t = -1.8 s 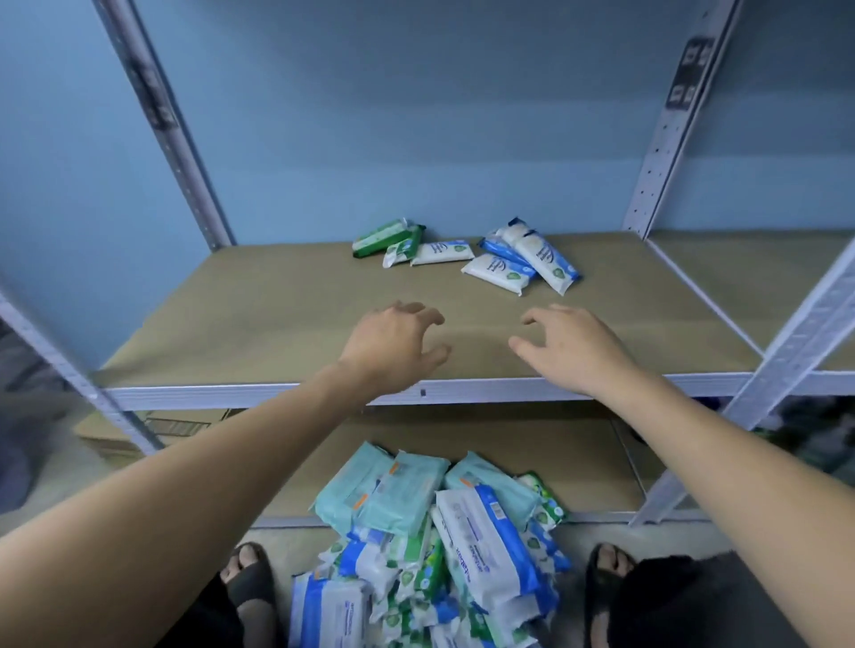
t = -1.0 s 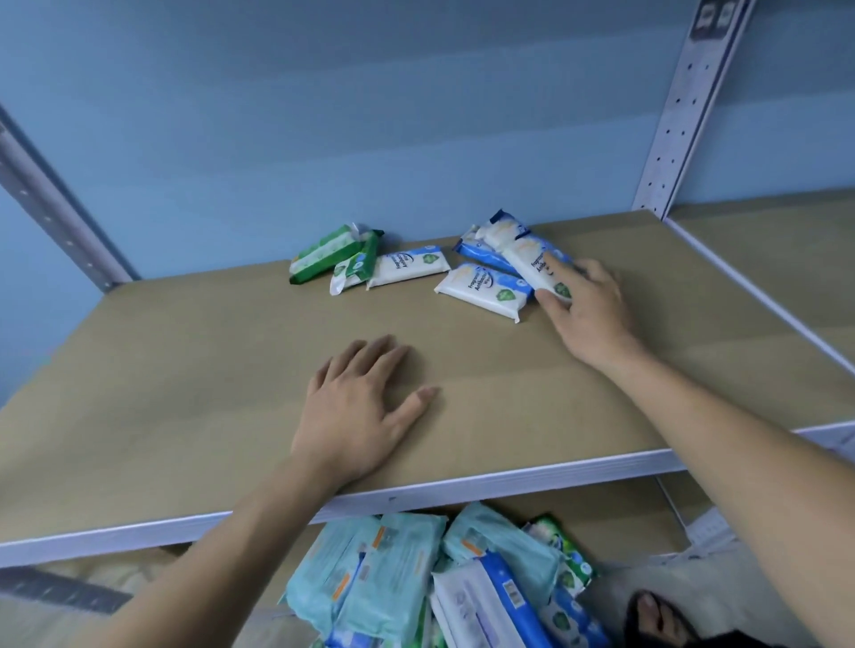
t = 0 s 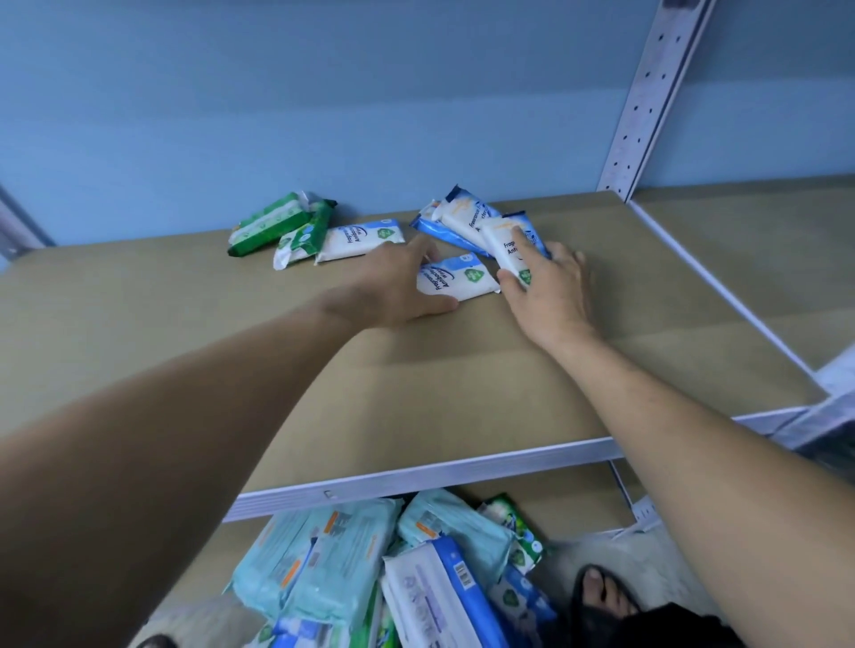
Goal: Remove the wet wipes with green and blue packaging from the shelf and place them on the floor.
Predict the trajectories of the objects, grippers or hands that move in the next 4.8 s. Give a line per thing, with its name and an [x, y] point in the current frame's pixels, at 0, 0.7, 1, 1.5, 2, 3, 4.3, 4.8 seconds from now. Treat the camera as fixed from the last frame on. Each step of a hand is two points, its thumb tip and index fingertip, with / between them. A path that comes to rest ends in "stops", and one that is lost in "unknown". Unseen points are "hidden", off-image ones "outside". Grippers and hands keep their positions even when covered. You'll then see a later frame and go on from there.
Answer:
small white and blue wipes pack: [514, 249] [435, 392] [317, 615] outside outside outside stops
small white and blue wipes pack: [457, 278] [350, 394] [229, 576] outside outside hidden hidden hidden
small white and blue wipes pack: [359, 239] [359, 239] [359, 239] [359, 239] [359, 239] [359, 239] [372, 237] [381, 246]
left hand: [454, 300]/[432, 267] [356, 445]/[323, 382] outside/[190, 585] outside outside outside [366, 253]/[362, 225] [386, 262]/[365, 235]
right hand: [505, 268]/[521, 227] [441, 428]/[438, 354] outside/[323, 559] outside/[345, 637] outside/[370, 639] outside/[335, 645] [474, 247]/[476, 211] [477, 246]/[485, 198]

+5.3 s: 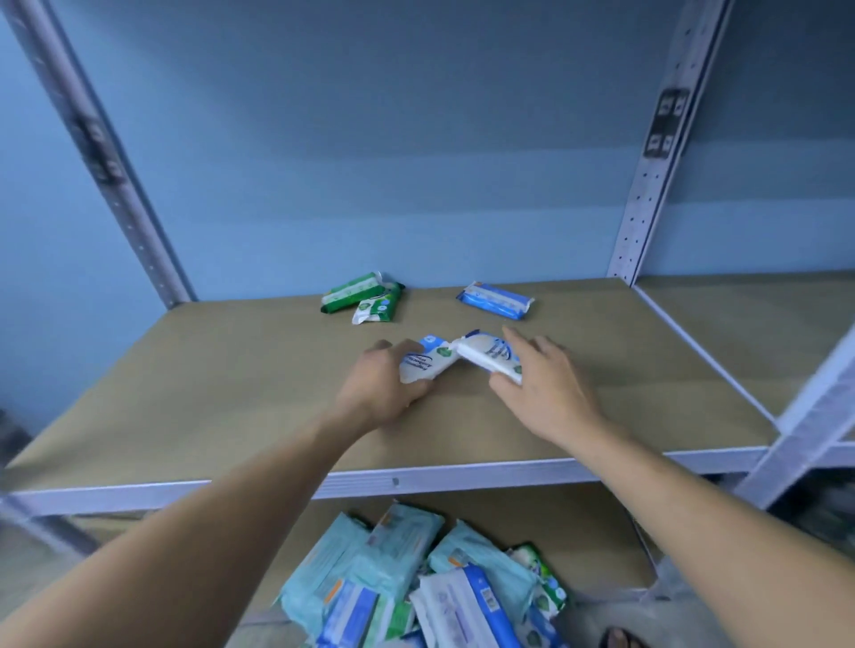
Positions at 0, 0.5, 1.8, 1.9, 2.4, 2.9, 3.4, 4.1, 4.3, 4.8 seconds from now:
small white and blue wipes pack: [425, 359] [352, 512] outside outside outside outside stops
small white and blue wipes pack: [489, 354] [422, 531] outside outside outside outside stops
left hand: [429, 383]/[422, 349] [366, 556]/[350, 503] outside outside outside outside [366, 442]/[366, 403] [387, 327]/[370, 304] [399, 311]/[374, 299] [377, 332]/[372, 312]
right hand: [498, 370]/[510, 322] [425, 577]/[439, 487] outside outside outside outside/[430, 632] [438, 437]/[447, 399] [480, 318]/[488, 292] [483, 314]/[485, 292] [497, 327]/[490, 302]

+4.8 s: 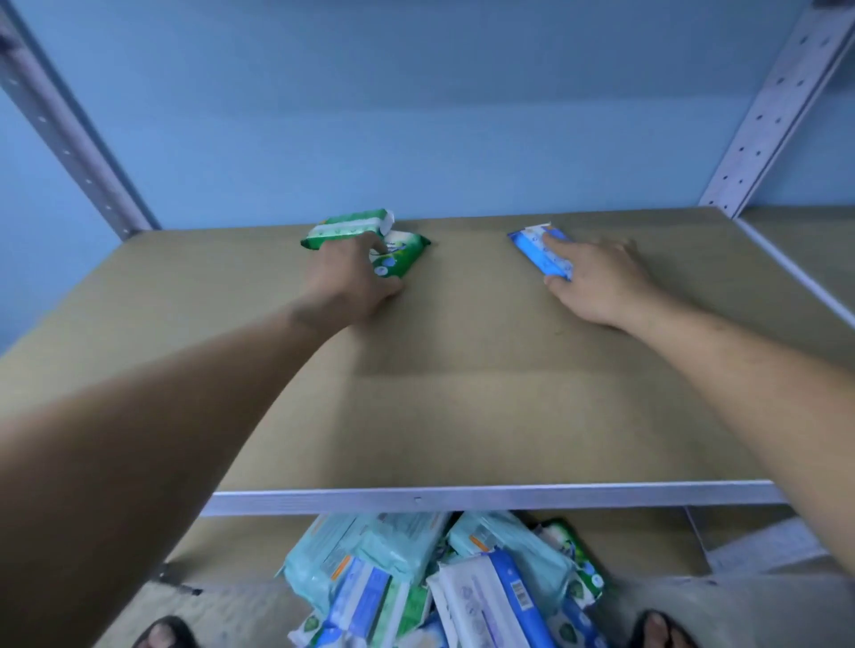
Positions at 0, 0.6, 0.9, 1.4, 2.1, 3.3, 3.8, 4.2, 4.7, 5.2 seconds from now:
small green and white wipes pack: [397, 254] [350, 355] [241, 491] outside outside outside stops
small blue wipes pack: [544, 251] [471, 375] [342, 528] outside [412, 639] outside stops
small green wipes pack: [347, 228] [347, 228] [347, 228] [347, 228] [347, 228] [347, 228] [347, 228] [347, 228] [339, 243] [335, 282]
left hand: [392, 277]/[384, 249] [337, 402]/[333, 356] [242, 572]/[224, 501] outside outside outside/[290, 593] [248, 428]/[221, 380] [217, 430]/[219, 401] [215, 435]/[222, 397] [213, 436]/[223, 397]
right hand: [554, 274]/[545, 238] [486, 391]/[465, 324] [363, 560]/[346, 460] outside/[371, 591] outside/[417, 616] outside/[351, 585] [374, 436]/[379, 389] [351, 312]/[369, 280] [327, 268]/[341, 236] [334, 302]/[339, 266]

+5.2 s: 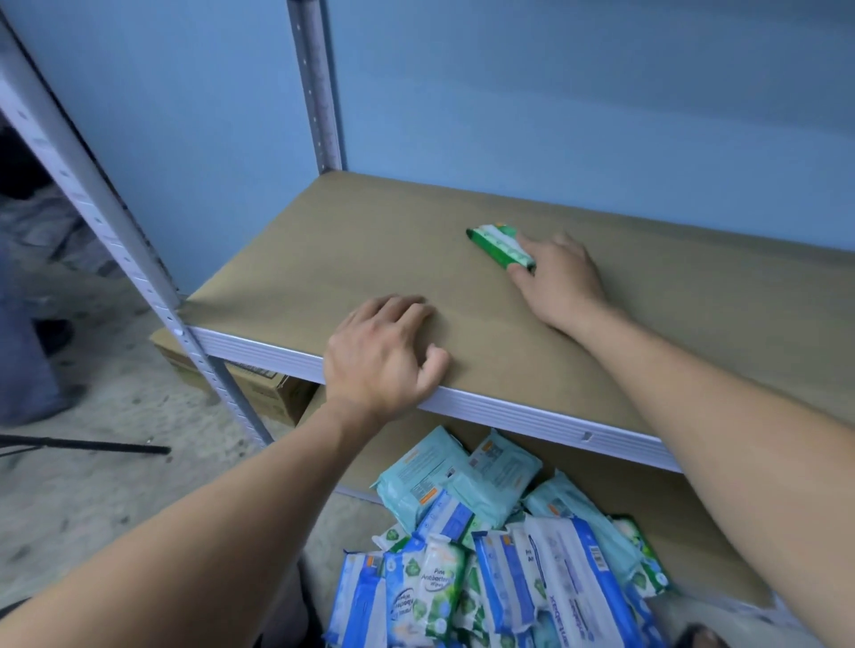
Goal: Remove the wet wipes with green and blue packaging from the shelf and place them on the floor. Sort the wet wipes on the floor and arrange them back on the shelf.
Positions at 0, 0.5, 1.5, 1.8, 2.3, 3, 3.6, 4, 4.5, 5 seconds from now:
small green wipes pack: [502, 247] [536, 362] [521, 568] [521, 576] stops
teal wipes pack: [419, 474] [419, 474] [419, 474] [419, 474] [419, 474] [419, 474] [427, 468] [419, 471] [354, 421] [356, 438]
teal wipes pack: [493, 477] [493, 477] [493, 477] [493, 477] [493, 477] [493, 477] [486, 466] [477, 460] [399, 431] [419, 438]
left hand: [429, 342]/[426, 316] [442, 341]/[429, 314] [432, 344]/[425, 319] [433, 345]/[425, 319] [416, 540]/[399, 459] [395, 521]/[373, 487] [422, 487]/[401, 459] [411, 490]/[397, 463] [341, 446]/[337, 418] [362, 473]/[355, 439]
right hand: [515, 262]/[520, 233] [558, 401]/[560, 351] outside/[535, 604] [511, 609]/[529, 566] [537, 617]/[543, 575] [472, 495]/[476, 459] [437, 492]/[452, 475] [450, 490]/[458, 480] [396, 459]/[400, 444] [440, 447]/[439, 431]

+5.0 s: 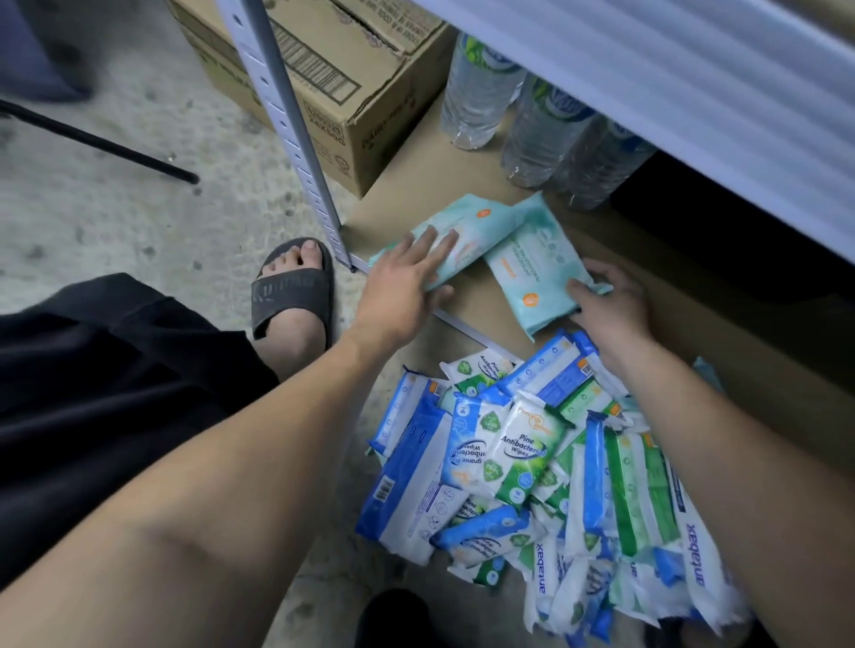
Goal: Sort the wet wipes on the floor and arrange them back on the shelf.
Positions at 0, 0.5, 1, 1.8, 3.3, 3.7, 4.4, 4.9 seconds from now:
teal wipes pack: [452, 238] [459, 241] [431, 218] [437, 218] [439, 205] [435, 200] stops
teal wipes pack: [538, 265] [536, 274] [537, 260] [558, 267] [553, 275] [540, 269] [535, 262] [548, 268]
left hand: [447, 287]/[447, 238] [455, 287]/[424, 230] [434, 246]/[402, 214] [451, 254]/[431, 208] [456, 242]/[430, 201] [459, 234]/[427, 196] [459, 245]/[430, 199] [518, 343]/[498, 293]
right hand: [569, 287]/[573, 264] [513, 322]/[561, 271] [532, 308]/[574, 253] [534, 292]/[597, 285] [558, 317]/[567, 255] [539, 302]/[567, 249] [538, 297]/[564, 248] [605, 393]/[624, 346]

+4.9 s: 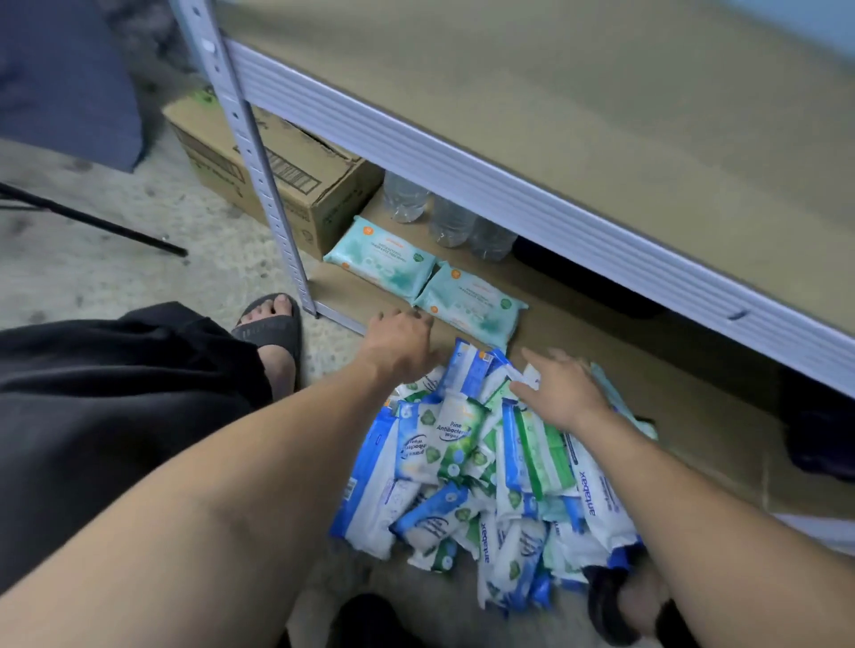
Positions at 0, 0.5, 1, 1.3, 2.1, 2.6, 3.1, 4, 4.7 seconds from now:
teal wipes pack: [612, 394] [612, 394] [612, 394] [590, 395] [609, 415] [640, 431] [641, 443] [653, 477] [652, 485]
large white and blue Antabax wipes pack: [598, 494] [598, 494] [607, 470] [601, 471] [606, 477] [632, 510] stops
left hand: [444, 349]/[429, 317] [562, 440]/[546, 382] [619, 474]/[599, 412] [614, 476]/[594, 415] [612, 482]/[591, 420] [623, 522]/[611, 447] [557, 451]/[541, 408] [602, 457]/[583, 412] [531, 475]/[532, 440]
right hand: [512, 382]/[524, 349] [625, 482]/[638, 452] [646, 457]/[653, 432] [632, 439]/[641, 418] [644, 445]/[658, 417] [688, 459]/[703, 425] [688, 474]/[702, 442] [700, 518]/[717, 477] [695, 528]/[712, 486]

